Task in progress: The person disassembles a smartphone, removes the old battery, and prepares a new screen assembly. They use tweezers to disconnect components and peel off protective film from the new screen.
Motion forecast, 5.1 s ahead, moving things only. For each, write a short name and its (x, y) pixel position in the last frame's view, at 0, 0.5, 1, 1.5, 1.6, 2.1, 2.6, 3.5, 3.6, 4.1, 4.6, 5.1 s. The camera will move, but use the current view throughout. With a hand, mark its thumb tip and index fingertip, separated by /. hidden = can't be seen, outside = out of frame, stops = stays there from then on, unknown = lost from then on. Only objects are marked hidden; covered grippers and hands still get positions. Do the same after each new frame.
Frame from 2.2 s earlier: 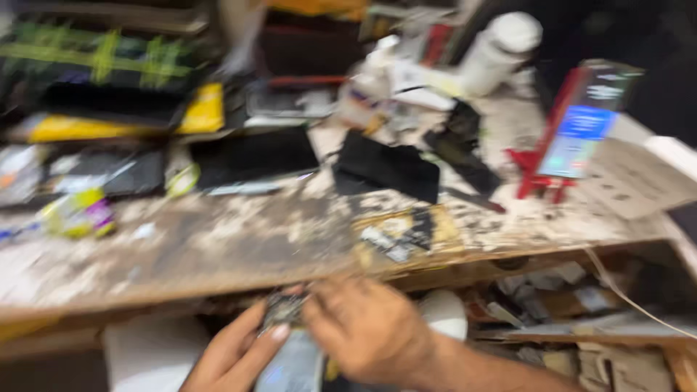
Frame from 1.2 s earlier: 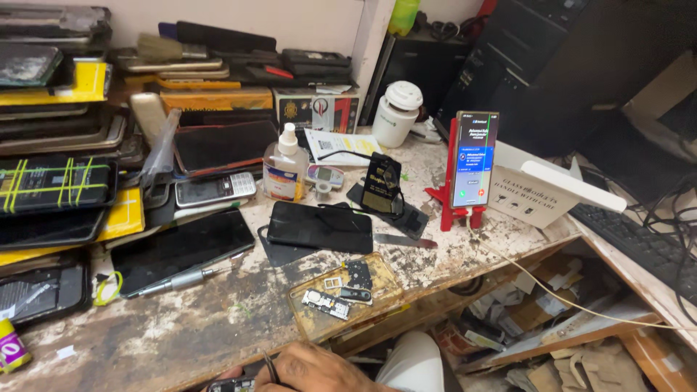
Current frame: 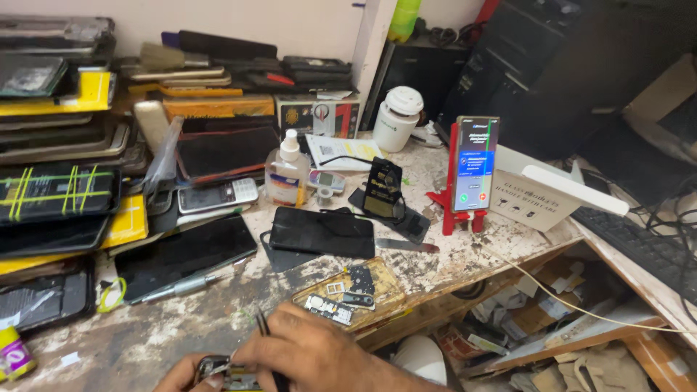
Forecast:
opened smartphone frame with battery: (234, 378) outside outside outside outside outside outside (248, 380) (248, 379) (253, 388) outside outside
metal tweezers: (268, 343) (308, 367) (292, 370) (298, 382) (287, 389) (376, 319) (441, 268) (490, 236) (491, 233) (493, 278) (348, 391) (329, 355)
small circuit board: hidden (270, 337) (273, 355) (281, 365) (281, 370) (244, 289) (248, 297) stops
left hand: (222, 368)/(221, 356) (238, 379)/(246, 385) (240, 384)/(260, 379) (239, 384)/(260, 385) (238, 384)/(255, 387) outside (205, 391)/(208, 378) (243, 362)/(244, 350) (242, 360)/(244, 348) (233, 367)/(235, 350) (257, 360)/(273, 355) (232, 373)/(252, 351)
right hand: (261, 365)/(241, 355) (276, 344)/(266, 335) (273, 357)/(264, 355) (266, 368)/(256, 364) (264, 376)/(253, 375) (254, 324)/(233, 312) (435, 230)/(440, 225) (472, 219)/(487, 212) (472, 216)/(488, 208) (468, 245)/(481, 238) (304, 355)/(308, 339) (302, 345)/(305, 332)

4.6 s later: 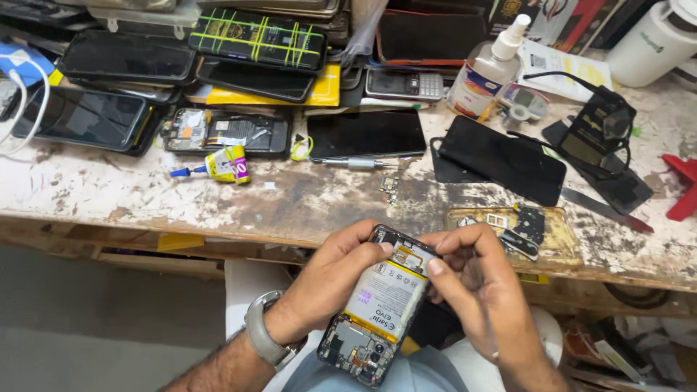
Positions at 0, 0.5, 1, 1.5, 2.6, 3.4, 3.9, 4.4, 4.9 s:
opened smartphone frame with battery: (378, 305) (366, 292) (373, 268) (342, 246) (286, 270) (350, 312) (325, 258) (317, 228) (309, 219)
yellow-backed screen assembly: hidden hidden hidden hidden hidden hidden (346, 246) (332, 209) (328, 201)
metal tweezers: (487, 321) (476, 277) (492, 277) (446, 324) (339, 200) (328, 185) stops
left hand: (387, 246)/(403, 249) (362, 246)/(383, 237) (339, 271)/(359, 244) (276, 204)/(306, 198) (278, 233)/(308, 201) (356, 311)/(378, 279) (340, 240)/(331, 186) (325, 210)/(306, 164) (322, 201)/(290, 156)
right hand: (434, 264)/(442, 250) (432, 254)/(439, 243) (449, 248)/(461, 236) (395, 298)/(438, 304) (363, 190)/(364, 157) (392, 262)/(379, 255) (389, 271)/(391, 243) (370, 295)/(357, 252) (350, 292)/(359, 249)

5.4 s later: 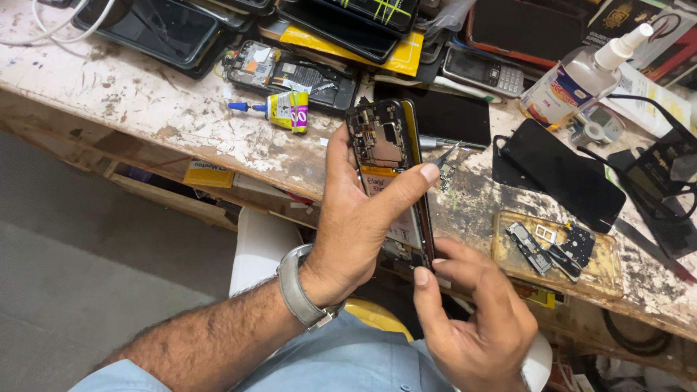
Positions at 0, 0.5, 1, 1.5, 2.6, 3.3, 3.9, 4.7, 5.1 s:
opened smartphone frame with battery: (390, 191) (385, 192) (383, 188) (384, 189) (381, 186) (385, 189) (394, 193) (380, 198) (380, 201)
yellow-backed screen assembly: (415, 174) (411, 175) (406, 174) (410, 177) (405, 176) (409, 178) (416, 183) (404, 190) (406, 192)
left hand: (426, 173)/(388, 126) (421, 174)/(374, 125) (416, 174)/(370, 126) (419, 173)/(372, 127) (416, 171)/(367, 128) (420, 172)/(367, 126) (423, 177)/(374, 141) (399, 178)/(365, 141) (395, 182)/(363, 146)
right hand: (420, 269)/(441, 264) (418, 262)/(444, 251) (418, 261)/(445, 246) (420, 258)/(447, 251) (423, 260)/(436, 259) (442, 256)/(467, 256) (451, 256)/(482, 247) (439, 270)/(458, 250) (439, 271)/(462, 247)

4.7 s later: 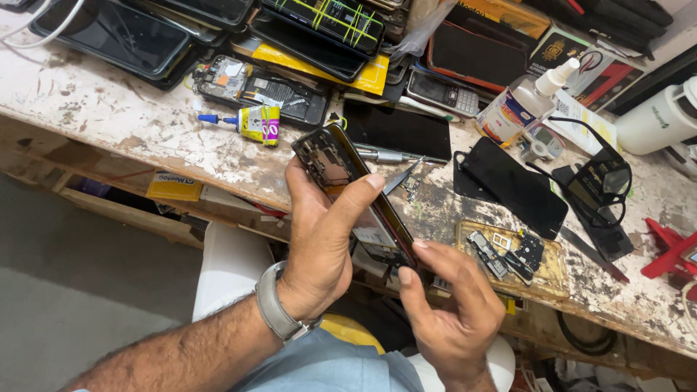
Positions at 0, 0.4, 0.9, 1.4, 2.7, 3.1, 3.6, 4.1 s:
opened smartphone frame with battery: (351, 201) (351, 204) (351, 204) (350, 199) (345, 179) (338, 178) (344, 201) (344, 153)
yellow-backed screen assembly: (372, 194) (375, 195) (376, 192) (381, 185) (372, 165) (368, 165) (373, 185) (541, 180)
left hand: (368, 182)/(337, 149) (364, 185)/(335, 153) (364, 187)/(337, 154) (370, 179)/(342, 141) (349, 147)/(343, 125) (340, 149)/(345, 123) (345, 173)/(357, 139) (377, 157)/(356, 81)
right hand: (406, 269)/(422, 248) (406, 269)/(426, 245) (420, 263)/(430, 237) (430, 241)/(426, 229) (411, 214)/(407, 194) (410, 211)/(407, 192) (389, 218)/(392, 190) (546, 214)/(556, 201)

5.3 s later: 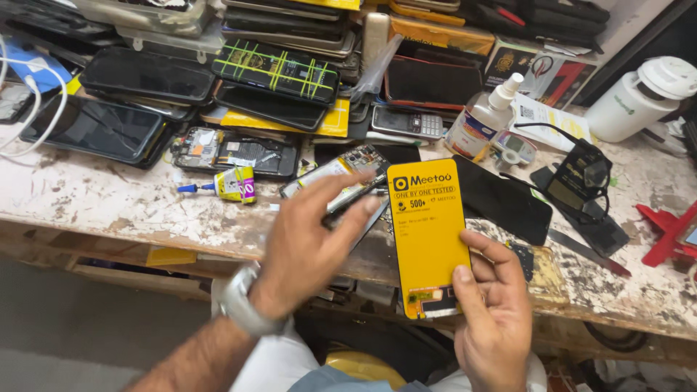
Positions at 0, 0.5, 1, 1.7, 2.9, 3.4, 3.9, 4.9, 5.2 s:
yellow-backed screen assembly: (430, 237) (406, 251) (423, 253) (444, 236) (351, 243) (354, 244) (345, 244) (351, 242) (356, 246)
left hand: (374, 206)/(368, 171) (357, 200)/(359, 208) (363, 222)/(358, 227) (381, 380)/(387, 342) (325, 225)/(384, 214) (322, 224)/(388, 217) (314, 223)/(379, 215) (313, 212)/(384, 214) (315, 213)/(386, 219)
right hand: (462, 273)/(468, 237) (434, 292)/(446, 262) (451, 283)/(457, 256) (470, 268)/(481, 240) (401, 316)/(409, 305) (392, 322)/(397, 311) (382, 324)/(392, 314) (386, 318)/(395, 312) (389, 320)/(395, 312)

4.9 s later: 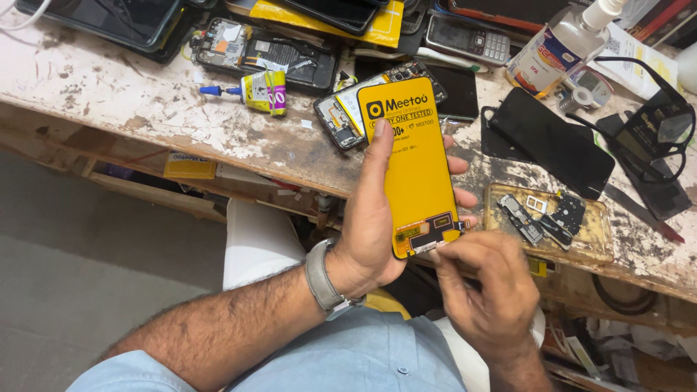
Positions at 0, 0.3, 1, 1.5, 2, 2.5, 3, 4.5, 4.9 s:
yellow-backed screen assembly: (409, 167) (412, 172) (425, 177) (425, 176) (422, 173) (426, 170) (428, 178) (429, 182) (431, 185)
left hand: (374, 126)/(450, 139) (373, 128)/(449, 146) (380, 128)/(460, 151) (381, 130)/(461, 151) (374, 129)/(465, 148) (370, 134)/(470, 148) (369, 147)/(470, 162) (371, 151)/(466, 158) (375, 151)/(466, 157)
right hand: (434, 251)/(449, 246) (436, 254)/(447, 245) (440, 254)/(450, 256) (483, 254)/(504, 235) (474, 251)/(484, 241) (463, 254)/(476, 249) (458, 266)/(472, 264) (454, 281)/(463, 270) (459, 285)/(464, 272)

